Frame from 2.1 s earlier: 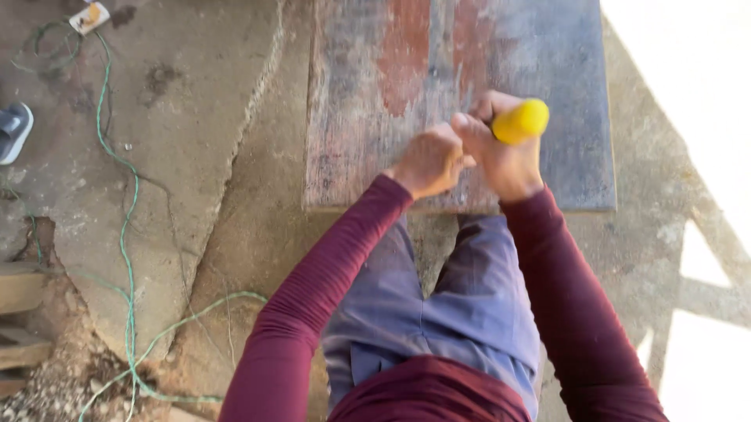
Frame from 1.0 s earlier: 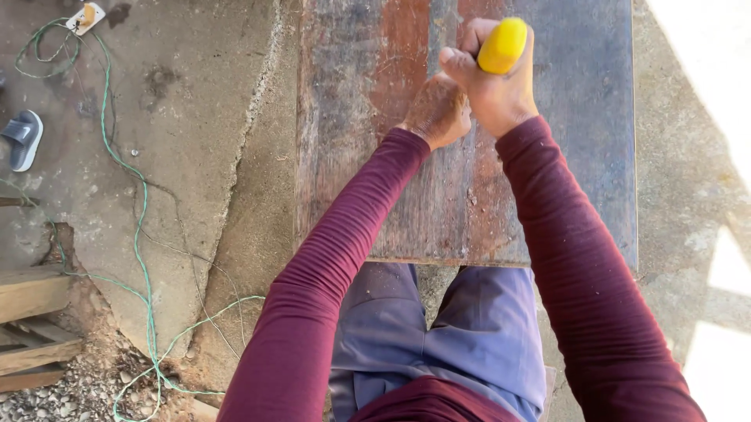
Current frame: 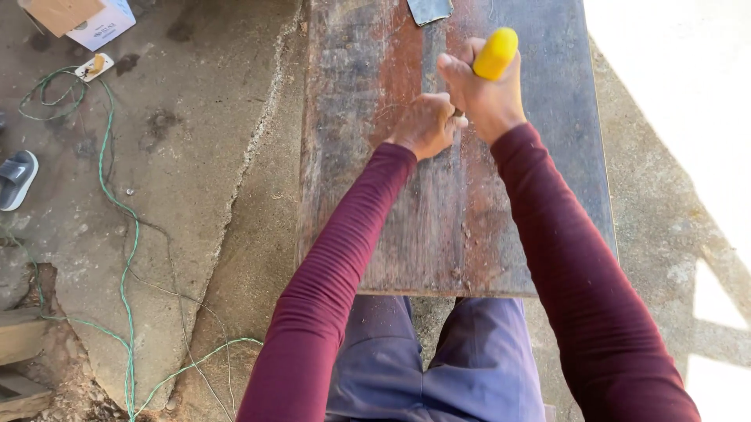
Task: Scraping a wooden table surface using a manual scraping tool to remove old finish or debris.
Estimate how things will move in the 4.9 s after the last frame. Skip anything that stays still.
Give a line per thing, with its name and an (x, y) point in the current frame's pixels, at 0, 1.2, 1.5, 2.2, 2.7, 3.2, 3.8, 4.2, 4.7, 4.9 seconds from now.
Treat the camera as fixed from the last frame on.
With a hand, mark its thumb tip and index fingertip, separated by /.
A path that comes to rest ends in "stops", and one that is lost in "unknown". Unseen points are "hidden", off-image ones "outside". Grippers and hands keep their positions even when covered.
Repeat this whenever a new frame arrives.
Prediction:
yellow-handled scraping chisel: (481, 77) (469, 133) (460, 196) (489, 106) (476, 85) (469, 94) (465, 116) (462, 97) (477, 134) (490, 172)
left hand: (466, 125)/(453, 127) (449, 170)/(450, 163) (456, 205)/(452, 195) (469, 146)/(459, 141) (458, 135)/(449, 133) (460, 143)/(452, 135) (455, 160)/(455, 152) (453, 122)/(456, 107) (467, 153)/(468, 140) (469, 184)/(470, 174)
right hand: (442, 62)/(471, 83) (425, 129)/(452, 144) (416, 189)/(445, 202) (453, 101)/(477, 112) (442, 75)/(467, 87) (435, 94)/(458, 99) (437, 123)/(457, 127) (441, 90)/(465, 94) (448, 126)/(475, 133) (457, 173)/(481, 180)

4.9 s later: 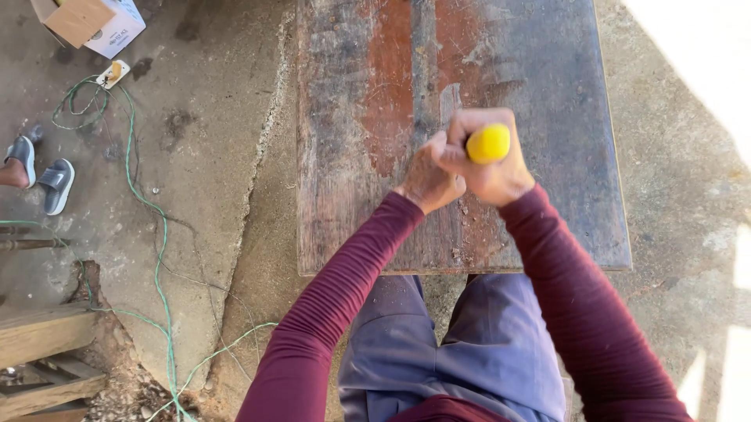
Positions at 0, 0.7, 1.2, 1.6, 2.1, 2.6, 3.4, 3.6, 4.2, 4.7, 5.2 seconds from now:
yellow-handled scraping chisel: (478, 151) (540, 365) (423, 376) (390, 302) (301, 226) (308, 224) (262, 229) (268, 275) (425, 82) (445, 83) (439, 90)
left hand: (462, 166)/(462, 155) (506, 332)/(499, 326) (451, 360)/(445, 336) (392, 312)/(393, 301) (322, 239)/(321, 246) (321, 228)/(321, 239) (274, 252)/(272, 257) (311, 251)/(321, 235) (454, 98)/(452, 91) (459, 99)/(461, 92) (451, 116)/(455, 115)
right hand: (435, 155)/(460, 160) (496, 372)/(524, 388) (379, 406)/(399, 402) (385, 391)/(387, 347) (608, 175)/(655, 155) (610, 189)/(673, 193) (576, 220)/(598, 227) (571, 221)/(595, 223) (579, 233)/(609, 220) (582, 236)/(618, 221) (576, 236)/(611, 221)

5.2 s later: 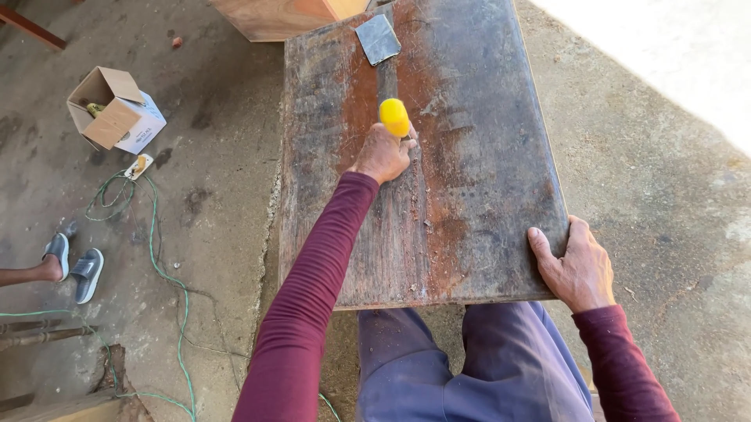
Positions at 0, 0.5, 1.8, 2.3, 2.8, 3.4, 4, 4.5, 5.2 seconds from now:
yellow-handled scraping chisel: (397, 124) (387, 138) (390, 242) (413, 104) (412, 129) (381, 193) (401, 118) (404, 164) (381, 128)
left hand: (411, 145)/(413, 143) (408, 158)/(411, 151) (418, 245)/(419, 238) (417, 147)/(415, 138) (413, 170)/(414, 165) (407, 208)/(408, 198) (410, 164)/(410, 154) (407, 194)/(412, 187) (399, 159)/(398, 141)
right hand: (533, 233)/(570, 218) (402, 187)/(416, 106) (359, 229)/(382, 233) (370, 98)/(394, 111) (368, 120)/(388, 136) (334, 191)/(372, 193) (358, 116)/(379, 129) (359, 160)/(379, 168) (331, 129)/(356, 135)

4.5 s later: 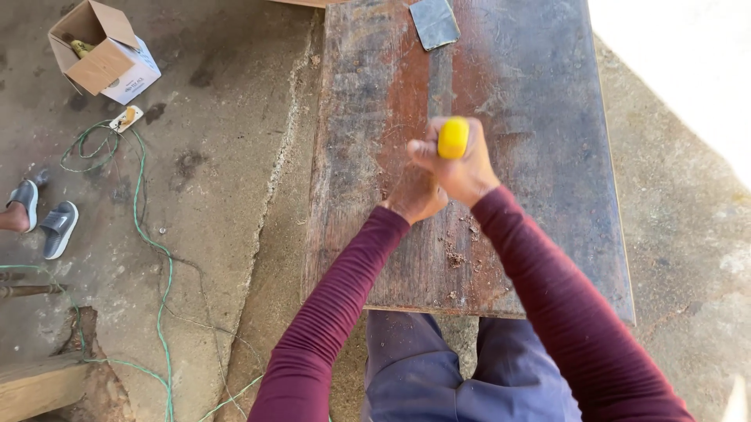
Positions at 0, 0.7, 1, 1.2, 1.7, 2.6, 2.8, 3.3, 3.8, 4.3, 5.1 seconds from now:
yellow-handled scraping chisel: (448, 152) (431, 110) (457, 96) (454, 110) (440, 228) (443, 110) (443, 126) (430, 237) (443, 105) (449, 132) (451, 92)
left hand: (439, 182)/(445, 175) (437, 145)/(438, 125) (449, 149)/(448, 139) (446, 161)/(448, 151) (439, 238)/(446, 225) (438, 147)/(442, 138) (440, 161)/(441, 159) (432, 238)/(434, 218) (444, 136)/(443, 131) (443, 172)/(446, 166) (446, 132)/(445, 123)
right hand: (410, 146)/(432, 157) (385, 109)/(412, 119) (411, 83)/(438, 106) (412, 95)/(437, 116) (400, 213)/(423, 223) (398, 101)/(428, 119) (397, 118)/(429, 132) (387, 229)/(412, 234) (402, 94)/(426, 101) (404, 129)/(434, 141) (399, 89)/(429, 103)

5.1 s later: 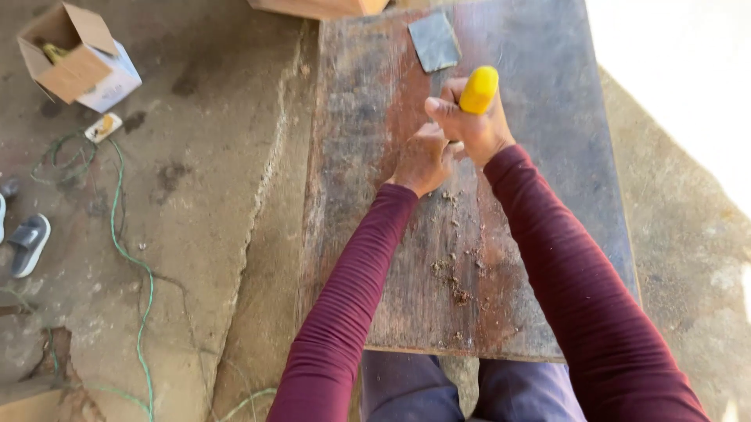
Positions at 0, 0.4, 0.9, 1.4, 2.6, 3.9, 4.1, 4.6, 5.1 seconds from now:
yellow-handled scraping chisel: (471, 108) (473, 147) (445, 241) (443, 119) (446, 129) (441, 215) (410, 262) (437, 139) (435, 169)
left hand: (457, 146)/(455, 137) (450, 187)/(451, 172) (444, 241)/(448, 236) (437, 164)/(438, 152) (444, 160)/(438, 159) (431, 236)/(433, 231) (431, 256)/(437, 246) (435, 178)/(434, 166) (430, 211)/(432, 202)
right hand: (426, 102)/(455, 117) (431, 141)/(453, 156) (406, 232)/(431, 240) (403, 117)/(435, 132) (408, 130)/(439, 138) (407, 221)/(428, 221) (383, 269)/(408, 272) (403, 141)/(427, 146) (400, 172)/(423, 177)

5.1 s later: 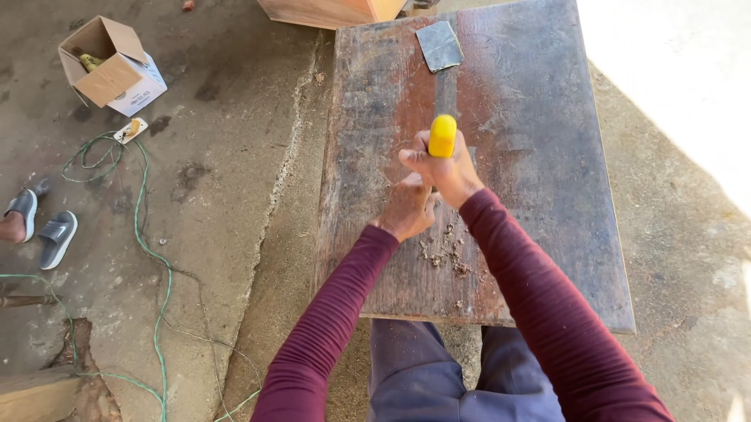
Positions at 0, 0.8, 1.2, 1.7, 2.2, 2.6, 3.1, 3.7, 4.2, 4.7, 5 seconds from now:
yellow-handled scraping chisel: (438, 154) (450, 123) (447, 142) (412, 211) (441, 142) (411, 202) (438, 144) (422, 232) (447, 147) (438, 159) (398, 288)
left hand: (434, 198)/(436, 189) (441, 173)/(442, 163) (443, 192)/(445, 183) (438, 207)/(440, 193) (432, 180)/(435, 171) (432, 221)/(436, 192) (434, 176)/(437, 160) (437, 250)/(441, 236) (437, 182)/(442, 170) (432, 200)/(435, 194) (422, 260)/(429, 243)
right hand: (402, 153)/(424, 158) (413, 123)/(437, 133) (412, 141)/(435, 152) (393, 205)/(416, 207) (409, 138)/(430, 141) (392, 203)/(407, 202) (410, 139)/(434, 146) (400, 234)/(420, 237) (417, 148)/(442, 155) (410, 163)/(434, 170) (384, 275)/(407, 276)

